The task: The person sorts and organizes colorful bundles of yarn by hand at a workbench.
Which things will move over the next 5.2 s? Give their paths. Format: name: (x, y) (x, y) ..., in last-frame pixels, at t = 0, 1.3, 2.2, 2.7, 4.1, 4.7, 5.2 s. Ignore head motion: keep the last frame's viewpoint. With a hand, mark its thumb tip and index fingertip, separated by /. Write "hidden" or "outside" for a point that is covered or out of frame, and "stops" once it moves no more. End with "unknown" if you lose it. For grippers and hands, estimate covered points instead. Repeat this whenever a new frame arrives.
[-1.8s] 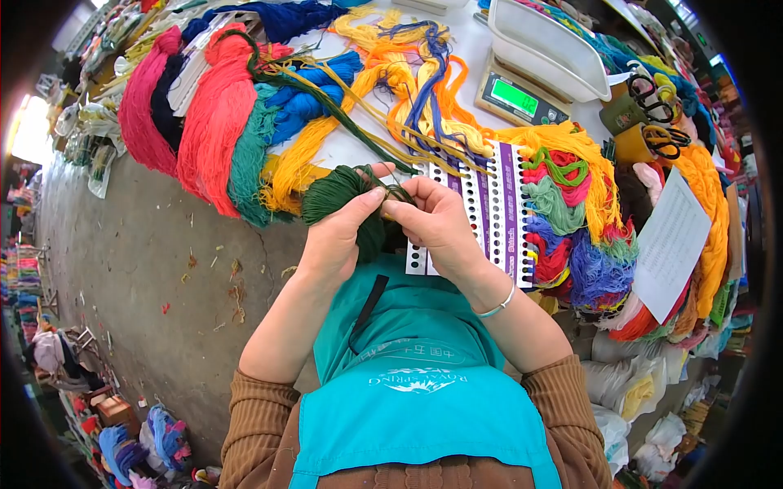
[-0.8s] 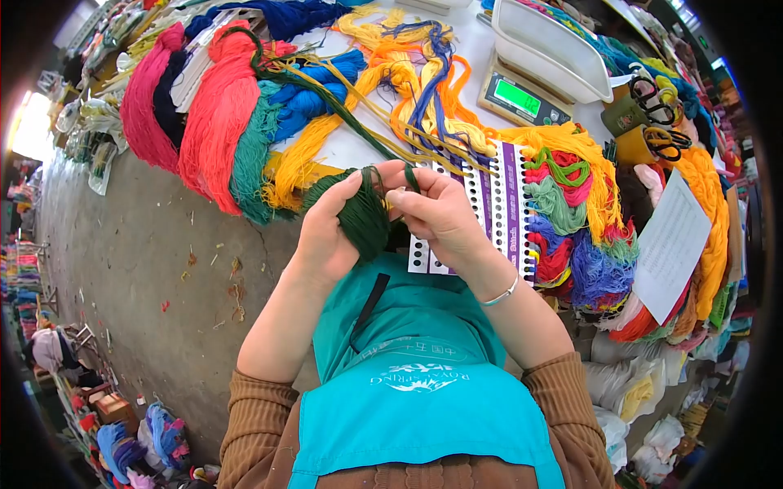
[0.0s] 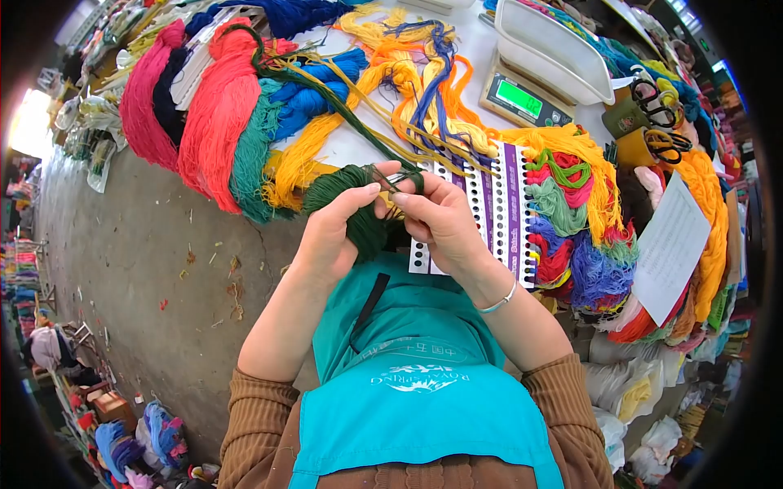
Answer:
dark green yarn skein: (343, 199) (201, 267) (384, 179) (393, 176) (397, 170) (374, 166) (406, 175)
dark green yarn strand bunch: hidden (607, 188) (574, 181) stops
left hand: (367, 185)/(391, 169) (150, 255)/(169, 195) (432, 170)/(430, 177) (440, 179)/(432, 164) (442, 172)/(442, 181) (421, 160)/(422, 171) (448, 181)/(450, 171)
right hand: (400, 196)/(399, 195) (682, 104)/(677, 87) (449, 181)/(445, 171) (456, 172)/(456, 170) (453, 174)/(455, 166) (444, 171)/(451, 165) (446, 166)/(450, 157)

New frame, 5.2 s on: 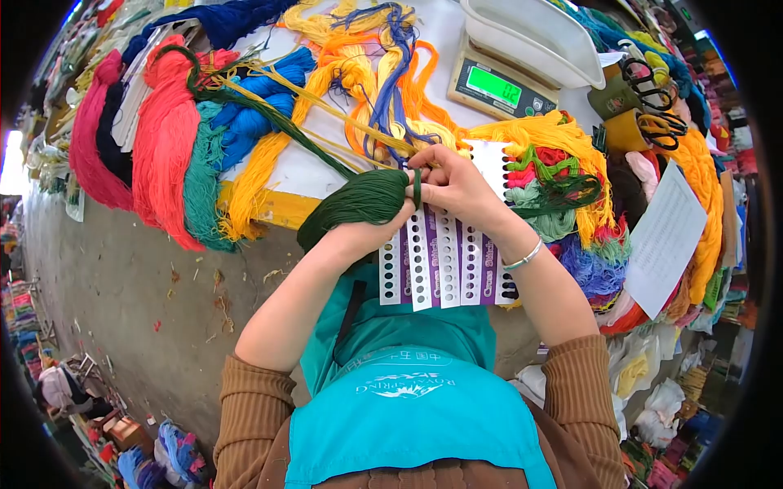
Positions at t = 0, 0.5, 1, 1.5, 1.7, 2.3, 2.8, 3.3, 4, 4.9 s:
dark green yarn skein: (365, 199) (259, 239) (310, 201) (323, 196) (277, 183) (187, 155) (274, 259) (321, 280) (317, 255) (336, 269)
dark green yarn strand bunch: (557, 198) (294, 177) (359, 199) (379, 194) (343, 191) (300, 111) (298, 137) stops
white and purple thread card: (426, 247) (424, 248) (421, 246) (426, 244) (420, 248) (421, 252) (415, 283) stops
left hand: (413, 201)/(415, 187) (201, 180)/(202, 185) (350, 205)/(344, 186) (367, 196)/(358, 193) (311, 184)/(313, 178) (163, 46)/(177, 42) (234, 212)/(298, 157) (326, 259)/(377, 215) (362, 253)/(376, 213) (338, 233)/(383, 205)
right hand: (409, 186)/(414, 171) (407, 177)/(414, 179) (411, 197)/(411, 188) (421, 187)/(422, 182) (406, 200)/(411, 185) (394, 209)/(408, 186) (366, 230)/(366, 220) (398, 241)/(398, 241) (403, 239)/(400, 244) (384, 248)/(382, 244)

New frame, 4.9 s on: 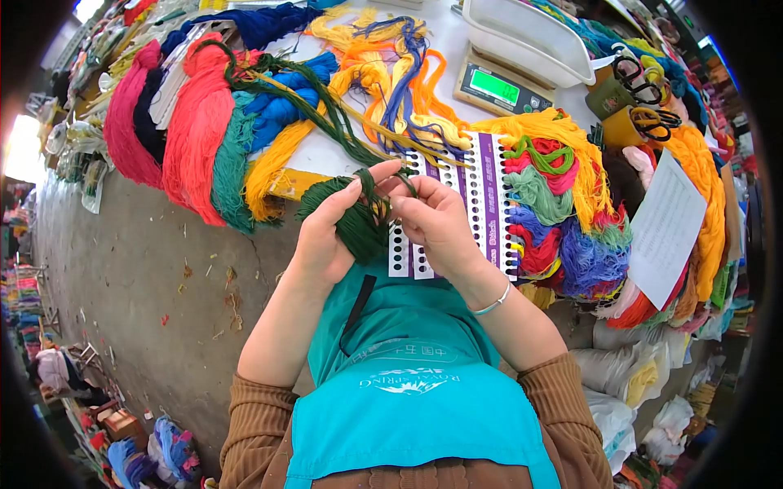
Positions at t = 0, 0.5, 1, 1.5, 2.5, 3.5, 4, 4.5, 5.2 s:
dark green yarn skein: (351, 218) (347, 215) (330, 200) (331, 199) (340, 212) (350, 215) (347, 216) (325, 198) (325, 197)
left hand: (355, 182)/(395, 167) (354, 181)/(389, 167) (381, 200)/(374, 158) (383, 201)/(376, 159) (350, 193)/(379, 181) (356, 178)/(394, 167) (357, 181)/(389, 171) (374, 195)/(376, 164) (376, 197)/(378, 164)
right hand: (394, 201)/(392, 200) (393, 204)/(393, 199) (396, 201)/(399, 200) (400, 200)/(402, 199) (434, 172)/(425, 179) (399, 190)/(397, 186) (400, 194)/(403, 192) (396, 196)/(395, 196) (400, 190)/(396, 192)

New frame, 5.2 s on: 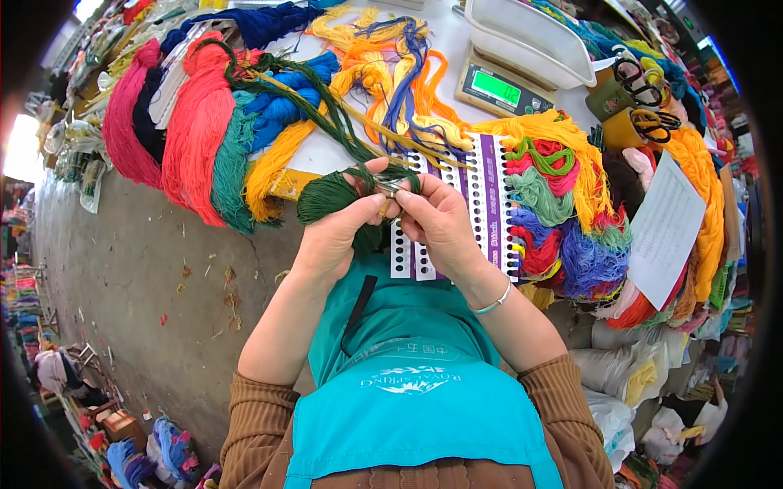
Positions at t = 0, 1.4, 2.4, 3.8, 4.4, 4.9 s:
dark green yarn skein: (328, 198) (328, 197) (328, 198) (198, 281) (404, 184) (384, 175)
left hand: (380, 199)/(382, 166) (374, 199)/(377, 161) (368, 194)/(377, 166) (168, 264)/(187, 190) (456, 187)/(448, 189) (436, 166)/(436, 169)
right hand: (403, 192)/(400, 194) (403, 194)/(402, 194) (410, 190)/(405, 191) (614, 102)/(609, 83) (466, 207)/(449, 162) (466, 170)/(463, 163)

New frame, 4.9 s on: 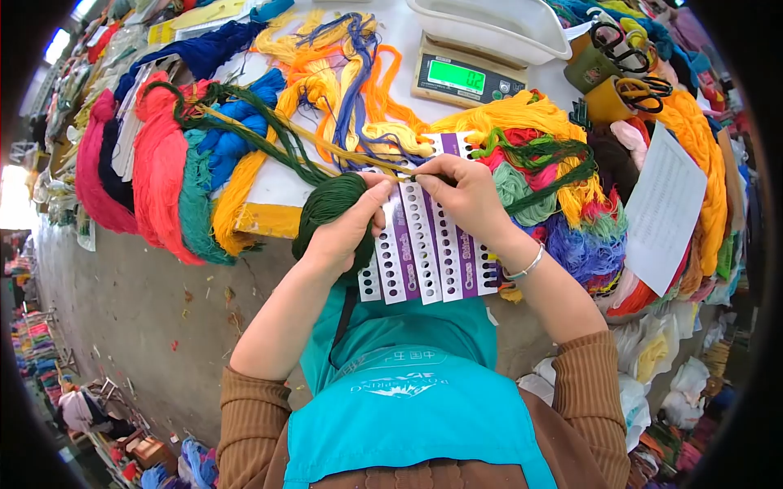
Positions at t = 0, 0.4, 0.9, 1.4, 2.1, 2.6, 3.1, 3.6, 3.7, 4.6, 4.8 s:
dark green yarn skein: (333, 204) (349, 193) (348, 194) (327, 193) (364, 203) (283, 246) (300, 215) (323, 202) (316, 194) (184, 186) (183, 199)
dark green yarn strand bunch: (553, 163) (551, 159) (553, 160) (552, 161) (550, 161) (331, 177) (366, 200) (393, 194) (391, 193) (271, 147) (263, 157)
left hand: (386, 186)/(390, 186) (404, 192)/(410, 198) (398, 192)/(396, 206) (381, 182)/(381, 193) (411, 203)/(407, 196) (240, 181)/(244, 182) (347, 215)/(345, 200) (370, 204)/(370, 199) (364, 200)/(366, 192) (140, 106)/(143, 105) (121, 131)/(134, 113)
right hand: (422, 183)/(418, 176) (422, 189)/(419, 186) (417, 192)/(418, 186) (412, 191)/(416, 185) (409, 189)/(413, 176) (404, 179)/(410, 178) (415, 196)/(409, 184) (424, 184)/(423, 176) (423, 192)/(421, 183) (402, 209)/(408, 188) (401, 209)/(408, 189)

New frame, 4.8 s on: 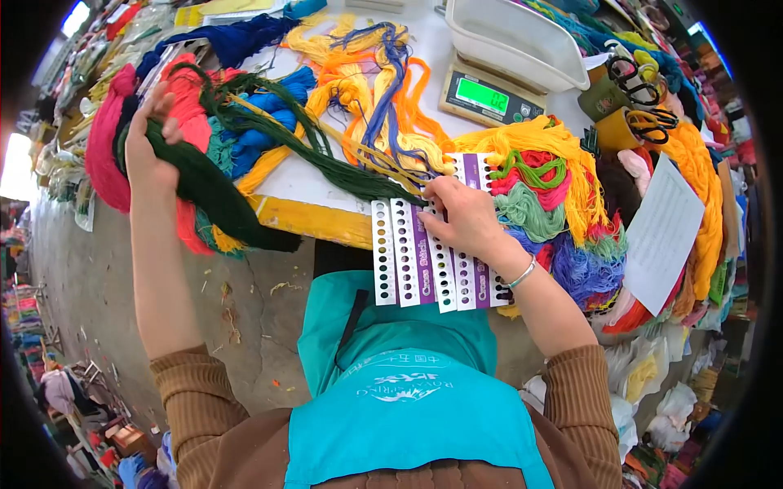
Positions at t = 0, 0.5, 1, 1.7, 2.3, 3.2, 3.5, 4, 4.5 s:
dark green yarn skein: (206, 183) (313, 276) (313, 250) (316, 240) (337, 247) (337, 254) (348, 260) (341, 253) (337, 250)
left hand: (150, 104)/(165, 88) (304, 251)/(361, 191) (358, 244)/(368, 204) (373, 234)/(369, 195) (356, 218)/(389, 201) (348, 229)/(380, 216) (341, 216)/(394, 200) (349, 224)/(395, 209) (358, 224)/(399, 207)
right hand: (426, 217)/(433, 198) (351, 264)/(347, 251) (389, 245)/(383, 252) (407, 229)/(403, 235) (378, 237)/(372, 230) (429, 226)/(417, 229) (384, 243)/(374, 230) (387, 237)/(386, 235) (374, 242)/(371, 232)

